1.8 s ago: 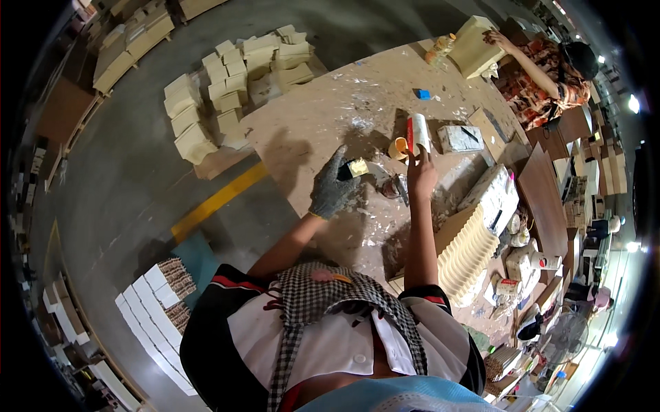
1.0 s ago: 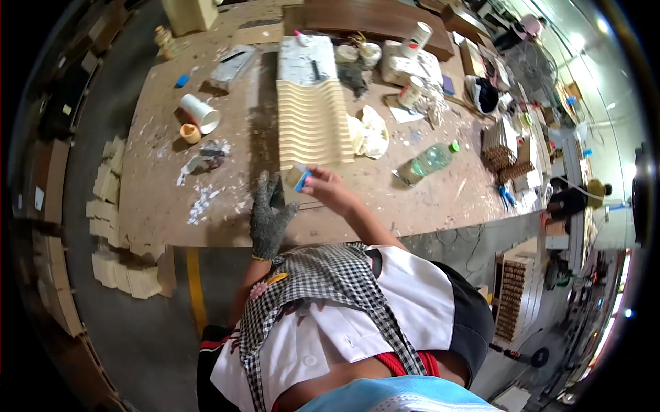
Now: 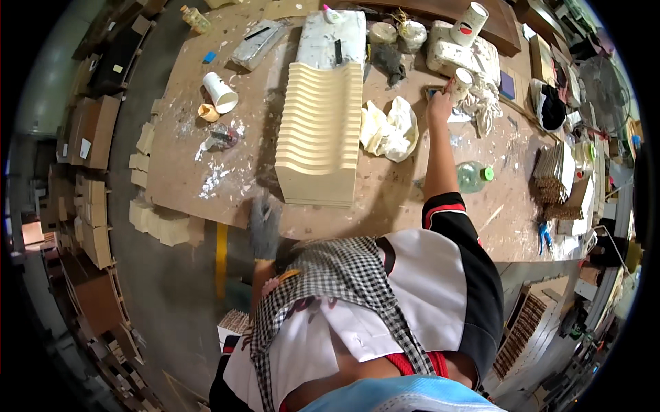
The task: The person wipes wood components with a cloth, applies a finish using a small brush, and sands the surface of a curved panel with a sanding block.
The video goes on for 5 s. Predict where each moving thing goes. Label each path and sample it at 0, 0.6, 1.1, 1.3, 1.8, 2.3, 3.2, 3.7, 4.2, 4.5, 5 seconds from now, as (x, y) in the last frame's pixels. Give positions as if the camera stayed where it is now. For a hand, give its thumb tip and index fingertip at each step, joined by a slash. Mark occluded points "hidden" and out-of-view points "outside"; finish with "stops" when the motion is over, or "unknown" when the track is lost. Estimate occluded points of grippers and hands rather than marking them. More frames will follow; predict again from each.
small blue putty scraper: (434, 92) (380, 139) (357, 108) (308, 108) (287, 113) (306, 117) (337, 120) (354, 109) (369, 110) (371, 109) (275, 120)
left hand: (278, 209)/(266, 195) (303, 170)/(300, 167) (300, 176)/(304, 160) (316, 184)/(313, 160) (310, 175)/(291, 149) (314, 180)/(313, 165) (310, 176)/(305, 165) (297, 178)/(309, 169) (302, 183)/(305, 168) (301, 179)/(309, 167) (304, 174)/(289, 150)
right hand: (434, 98)/(437, 97) (386, 142)/(375, 133) (356, 116)/(358, 107) (313, 117)/(308, 99) (296, 121)/(284, 105) (312, 123)/(301, 109) (344, 117)/(333, 115) (360, 111)/(348, 107) (375, 115)/(363, 102) (377, 115)/(366, 101) (281, 127)/(270, 113)

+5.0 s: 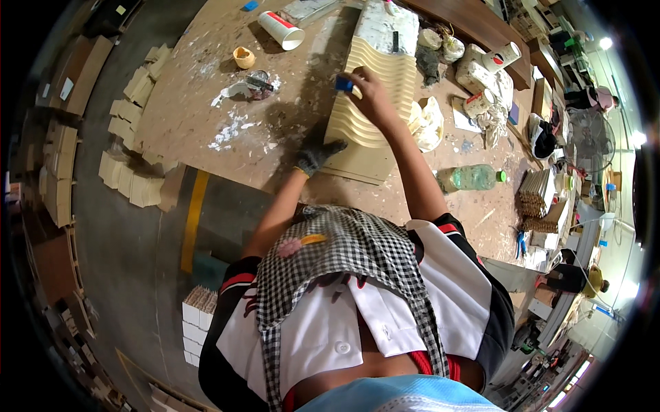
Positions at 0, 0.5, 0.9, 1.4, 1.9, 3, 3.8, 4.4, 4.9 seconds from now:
small blue putty scraper: (344, 84) (372, 80) (381, 77) (362, 91) (375, 99) (399, 107) (337, 94) (345, 100) (365, 112)
left hand: (347, 144)/(330, 119) (331, 131)/(323, 111) (308, 110)/(297, 115) (340, 150)/(317, 126) (338, 152)/(320, 129) (337, 152)/(329, 137) (340, 148)/(324, 126) (338, 149)/(320, 124) (338, 150)/(318, 125)
right hand: (347, 93)/(342, 76) (377, 90)/(371, 70) (383, 86)/(382, 67) (368, 96)/(358, 83) (383, 106)/(371, 92) (404, 115)/(396, 101) (343, 104)/(334, 86) (348, 108)/(340, 92) (374, 114)/(361, 103)

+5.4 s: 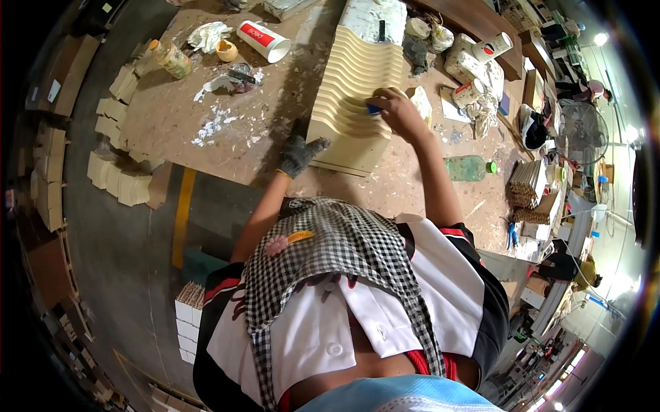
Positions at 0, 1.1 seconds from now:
small blue putty scraper: (373, 108) (347, 94)
right hand: (384, 107)/(369, 100) (352, 102)/(346, 84)

